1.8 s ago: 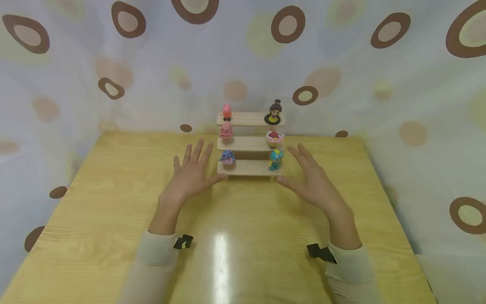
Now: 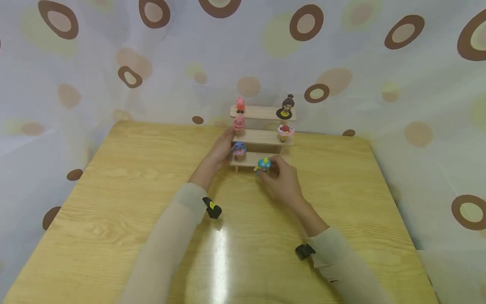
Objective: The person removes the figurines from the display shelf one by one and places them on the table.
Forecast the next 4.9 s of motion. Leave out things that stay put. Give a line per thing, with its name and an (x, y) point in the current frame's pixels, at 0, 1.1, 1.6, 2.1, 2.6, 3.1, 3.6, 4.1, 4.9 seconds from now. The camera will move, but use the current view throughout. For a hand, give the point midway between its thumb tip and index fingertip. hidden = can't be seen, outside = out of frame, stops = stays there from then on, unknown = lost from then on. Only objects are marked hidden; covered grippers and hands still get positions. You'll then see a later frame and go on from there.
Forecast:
teal and yellow figurine: (264, 165) (235, 189) stops
blue and pink figurine: (239, 151) (239, 151) (239, 148) (245, 152) (257, 179) (255, 186) stops
red and white bouquet figurine: (286, 133) (286, 133) (286, 133) (286, 133) (286, 133) (286, 133) (286, 133) (286, 133) (287, 144)
right hand: (265, 168) (252, 159) (242, 145) (244, 152) (257, 178) (256, 184) (265, 178) (294, 131) (289, 144)

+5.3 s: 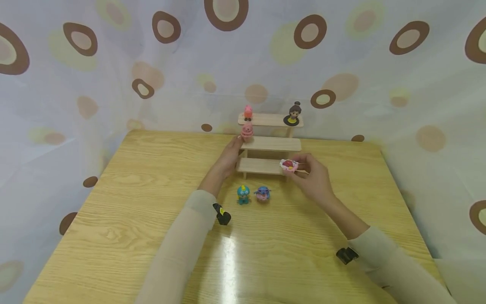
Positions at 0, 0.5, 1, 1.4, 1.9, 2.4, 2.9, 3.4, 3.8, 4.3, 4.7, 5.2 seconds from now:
red and white bouquet figurine: (289, 166) (287, 190) (283, 197) stops
round pink cupcake figurine: (247, 132) (247, 132) (247, 132) (247, 132) (247, 132) (248, 132) (249, 132) (272, 140) (302, 153) (310, 187) (306, 198) (305, 198)
right hand: (292, 166) (289, 188) (285, 196) (286, 173) (263, 137) (256, 134) (255, 135) (274, 142) (302, 156) (312, 188) (308, 200) (308, 187)

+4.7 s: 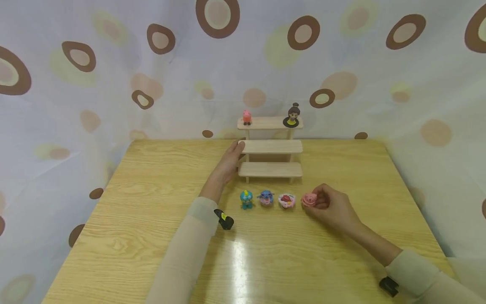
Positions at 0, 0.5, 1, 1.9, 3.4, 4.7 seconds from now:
dark-haired girl figurine: (292, 117) (292, 117) (292, 117) (292, 117) (332, 197) (327, 204)
right hand: (311, 202) (311, 188) (310, 123) (297, 112) (334, 191) (287, 134)

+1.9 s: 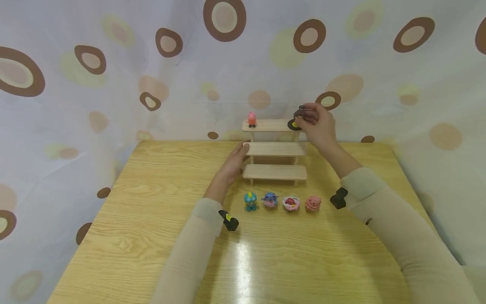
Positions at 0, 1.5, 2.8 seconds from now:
dark-haired girl figurine: (298, 120) (337, 201) (331, 207)
right hand: (302, 114) (340, 194) (292, 136)

